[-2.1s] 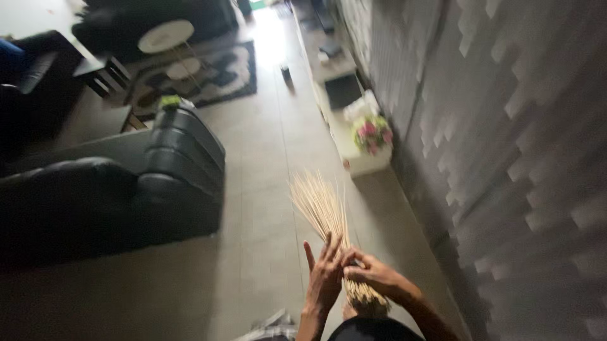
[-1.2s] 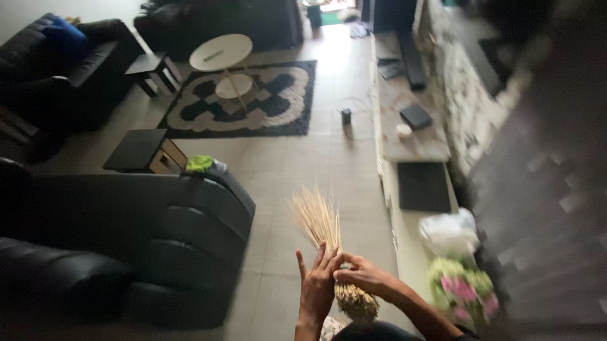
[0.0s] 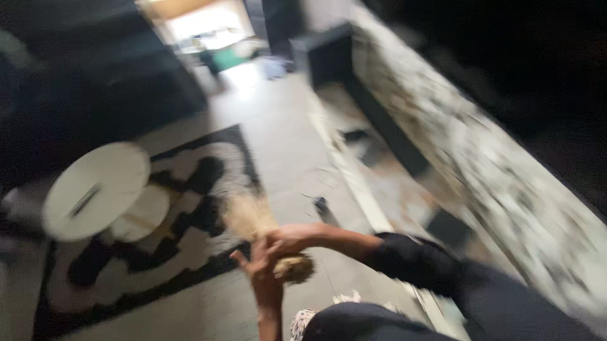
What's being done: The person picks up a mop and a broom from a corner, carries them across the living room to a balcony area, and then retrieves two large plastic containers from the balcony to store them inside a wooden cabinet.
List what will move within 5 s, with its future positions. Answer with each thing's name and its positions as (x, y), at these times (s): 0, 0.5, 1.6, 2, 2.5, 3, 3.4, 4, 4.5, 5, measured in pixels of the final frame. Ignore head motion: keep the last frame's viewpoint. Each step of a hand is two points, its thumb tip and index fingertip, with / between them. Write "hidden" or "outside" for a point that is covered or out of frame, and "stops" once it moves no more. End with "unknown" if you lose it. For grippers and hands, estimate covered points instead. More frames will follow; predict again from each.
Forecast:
straw hand broom: (267, 237) (235, 145) (199, 24) (192, 1) outside outside outside outside outside outside
left hand: (283, 257)/(281, 239) (234, 147)/(240, 136) (196, 26)/(203, 19) (190, 4)/outside outside outside outside outside outside outside
right hand: (267, 258)/(270, 256) (239, 151)/(239, 148) (201, 23)/(202, 28) (193, 2)/(194, 7) outside outside outside outside outside outside

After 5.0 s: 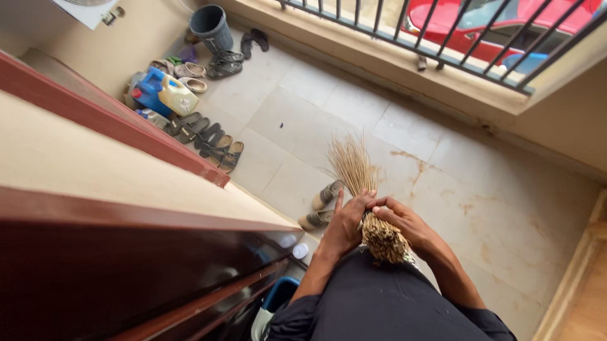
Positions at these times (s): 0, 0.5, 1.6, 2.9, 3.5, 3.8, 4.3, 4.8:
straw hand broom: (368, 199) (367, 138) (313, 38) outside outside outside outside (168, 6)
left hand: (363, 220)/(373, 195) (374, 146)/(372, 127) (327, 49)/(314, 32) outside outside outside outside (175, 19)/(173, 9)
right hand: (377, 208)/(369, 207) (385, 125)/(372, 134) (322, 17)/(316, 35) outside outside outside outside outside/(174, 5)

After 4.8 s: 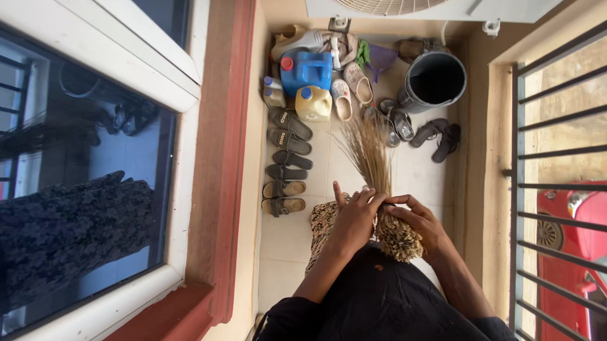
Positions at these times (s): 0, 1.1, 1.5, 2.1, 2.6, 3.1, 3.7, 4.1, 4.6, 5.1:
straw hand broom: (381, 189) (386, 202) (383, 217) (399, 220) (408, 219) (396, 205) (405, 203) (424, 196) (421, 180) (421, 180)
left hand: (367, 212)/(382, 196) (377, 232)/(400, 208) (365, 229)/(400, 219) (396, 245)/(417, 225) (431, 261)/(436, 235) (411, 258)/(404, 230) (388, 250)/(384, 221) (397, 257)/(394, 228) (413, 260)/(398, 227) (414, 247)/(389, 216)
right hand: (394, 208)/(388, 202) (414, 221)/(404, 217) (411, 237)/(403, 230) (435, 235)/(422, 232) (454, 249)/(450, 244) (437, 251)/(441, 234) (436, 250)/(437, 242) (440, 251)/(449, 238) (421, 266)/(426, 251) (431, 229)/(436, 216)

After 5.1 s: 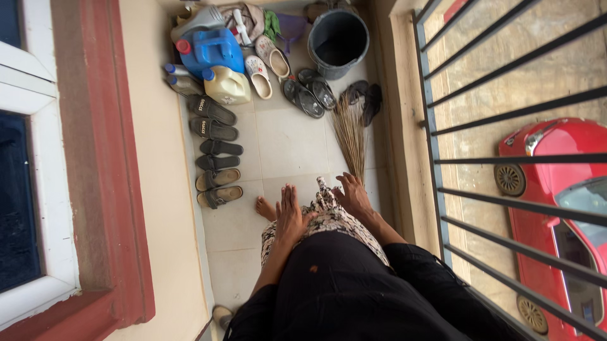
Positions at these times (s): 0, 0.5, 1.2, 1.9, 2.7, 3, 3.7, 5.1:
yellowish plastic jug with blue cap: (226, 85) (226, 85) (226, 85) (226, 85) (233, 88) (236, 98) (220, 121) (209, 131)
blue jerrycan with red cap: (210, 52) (210, 52) (210, 52) (210, 52) (210, 52) (210, 52) (210, 52) (230, 84)
left hand: (317, 210)/(290, 185) (295, 205)/(269, 181) (263, 160)/(238, 146) (250, 122)/(229, 114) (245, 123)/(229, 118) (245, 119)/(228, 116) (234, 109)/(220, 103) (224, 133)/(210, 128)
right hand: (333, 190)/(338, 177) (297, 196)/(301, 179) (262, 147)/(262, 131) (247, 116)/(243, 96) (248, 95)/(253, 83) (244, 108)/(253, 104) (233, 93)/(228, 81) (255, 102)/(257, 92)

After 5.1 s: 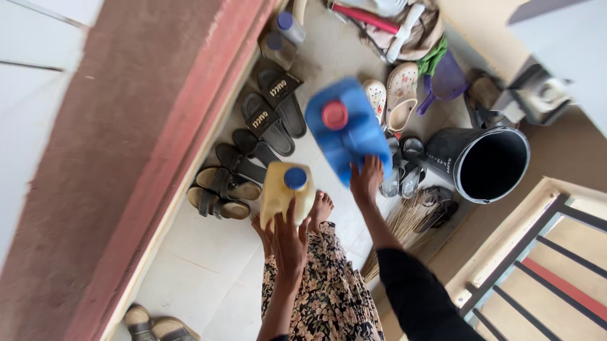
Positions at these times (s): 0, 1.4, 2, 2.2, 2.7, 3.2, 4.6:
yellowish plastic jug with blue cap: (286, 194) outside outside outside outside outside outside
blue jerrycan with red cap: (348, 131) outside outside outside outside outside outside
left hand: (308, 217)/(293, 197) outside outside outside outside outside outside
right hand: (353, 165)/(364, 156) (349, 310)/(358, 282) outside outside outside outside outside

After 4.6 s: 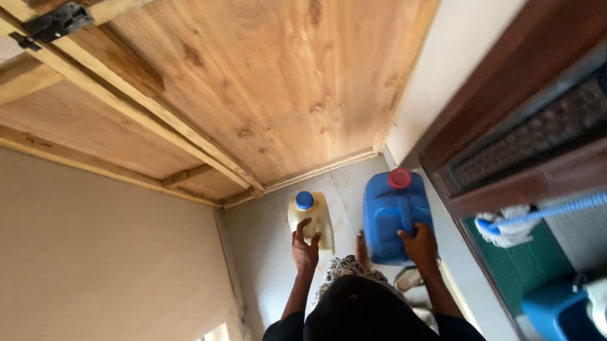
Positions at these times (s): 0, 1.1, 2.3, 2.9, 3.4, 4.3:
yellowish plastic jug with blue cap: (310, 221) (272, 217) (212, 218) (234, 221) (231, 219) (253, 204)
blue jerrycan with red cap: (397, 216) (323, 177) (262, 168) (274, 168) (277, 170) (299, 160)
wooden door with mesh panel and bolt: (280, 81) (280, 81) (276, 16) (269, 24) (306, 29) outside
left hand: (320, 234)/(308, 219) (319, 194)/(310, 198) (253, 173)/(242, 183) (263, 176)/(255, 188) (264, 178)/(254, 189) (286, 170)/(276, 179)
right hand: (397, 231)/(414, 223) (321, 187)/(321, 182) (78, 36)/(62, 23) (88, 43)/(86, 36) (92, 45)/(62, 25) outside

